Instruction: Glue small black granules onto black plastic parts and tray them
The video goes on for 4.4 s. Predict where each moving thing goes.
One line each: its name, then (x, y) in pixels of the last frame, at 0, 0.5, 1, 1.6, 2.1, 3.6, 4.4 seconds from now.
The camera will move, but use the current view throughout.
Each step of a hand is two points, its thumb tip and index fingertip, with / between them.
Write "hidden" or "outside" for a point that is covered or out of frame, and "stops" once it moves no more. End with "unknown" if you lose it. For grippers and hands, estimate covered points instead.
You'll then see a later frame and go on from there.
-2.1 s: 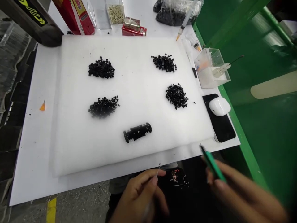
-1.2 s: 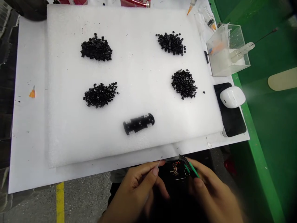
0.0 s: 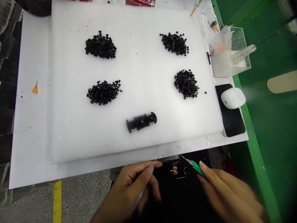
green utility knife: (196, 167) (178, 164) (176, 163) (173, 160) (172, 162) (174, 166) (213, 159)
left hand: (155, 165)/(159, 164) (158, 163)/(162, 164) (154, 163)/(161, 168) (154, 164)/(160, 167) (154, 163)/(160, 166) (154, 162)/(163, 173) (154, 162)/(162, 166)
right hand: (204, 173)/(200, 161) (188, 173)/(182, 159) (192, 176)/(181, 161) (184, 171)/(177, 156) (184, 172)/(178, 159) (186, 178)/(180, 164) (211, 168)/(207, 152)

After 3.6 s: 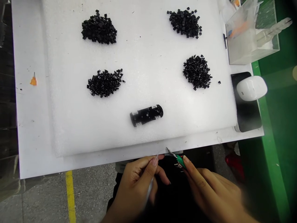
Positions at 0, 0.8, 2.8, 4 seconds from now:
green utility knife: (180, 160) (225, 155) (269, 95) (269, 95)
white glue bottle with long nozzle: (148, 193) (146, 195) (199, 172) (175, 173)
left hand: (159, 156)/(169, 167) (160, 157)/(167, 160) unknown
right hand: (192, 172)/(187, 159) (221, 164)/(218, 147) (187, 165)/(187, 157) (178, 170)/(164, 154)

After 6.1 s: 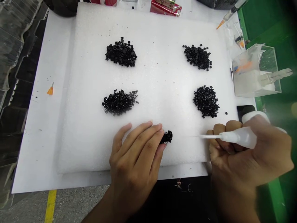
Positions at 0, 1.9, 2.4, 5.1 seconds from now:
white glue bottle with long nozzle: (244, 137) (241, 80) stops
black plastic toy car chassis: (165, 137) (164, 135) (163, 135) (151, 138)
thin metal wire: hidden (238, 117) (197, 122) hidden
left hand: (159, 143)/(166, 133) (158, 142)/(163, 131) (158, 142)/(163, 132) (162, 154)/(171, 149)
right hand: (248, 118)/(255, 146) (246, 116)/(294, 91) (220, 117)/(242, 100) unknown

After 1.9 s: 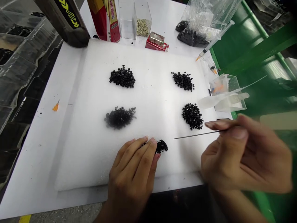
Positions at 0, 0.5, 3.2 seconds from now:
black plastic toy car chassis: (159, 147) (159, 147) (148, 149)
thin metal wire: (204, 134) (183, 136) hidden
left hand: (155, 153)/(158, 143) (155, 153)/(158, 144) (159, 165)/(166, 160)
right hand: (218, 130)/(236, 117) (200, 132)/(209, 121) unknown

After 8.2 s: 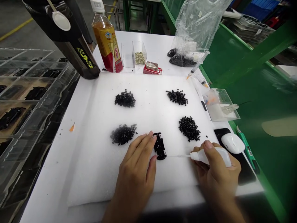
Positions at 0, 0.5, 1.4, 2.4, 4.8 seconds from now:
white glue bottle with long nozzle: (213, 157) (212, 156) (207, 156) (211, 157) (215, 122)
left hand: (153, 155)/(159, 137) (153, 156)/(159, 138) (152, 155)/(158, 138) (153, 155)/(157, 137) (171, 185)/(176, 196)
right hand: (203, 143)/(202, 150) (202, 141)/(203, 149) (197, 142)/(198, 154) (204, 141)/(212, 158) (187, 209)/(170, 193)

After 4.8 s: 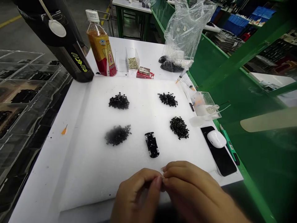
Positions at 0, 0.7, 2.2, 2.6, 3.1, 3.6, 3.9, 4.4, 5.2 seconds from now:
left hand: (162, 177)/(168, 188) (140, 159)/(148, 138) (138, 161)/(146, 143) (127, 166)/(134, 152) (127, 158)/(132, 151) (144, 174)/(151, 177) (146, 175)/(154, 187) (151, 173)/(155, 189) (140, 160)/(151, 150)
right hand: (177, 198)/(162, 183) (167, 159)/(159, 156) (167, 164)/(160, 157) (139, 135)/(132, 135) (136, 134)/(134, 138) (153, 174)/(150, 173) (160, 186)/(150, 181) (168, 189)/(153, 183) (160, 168)/(152, 157)

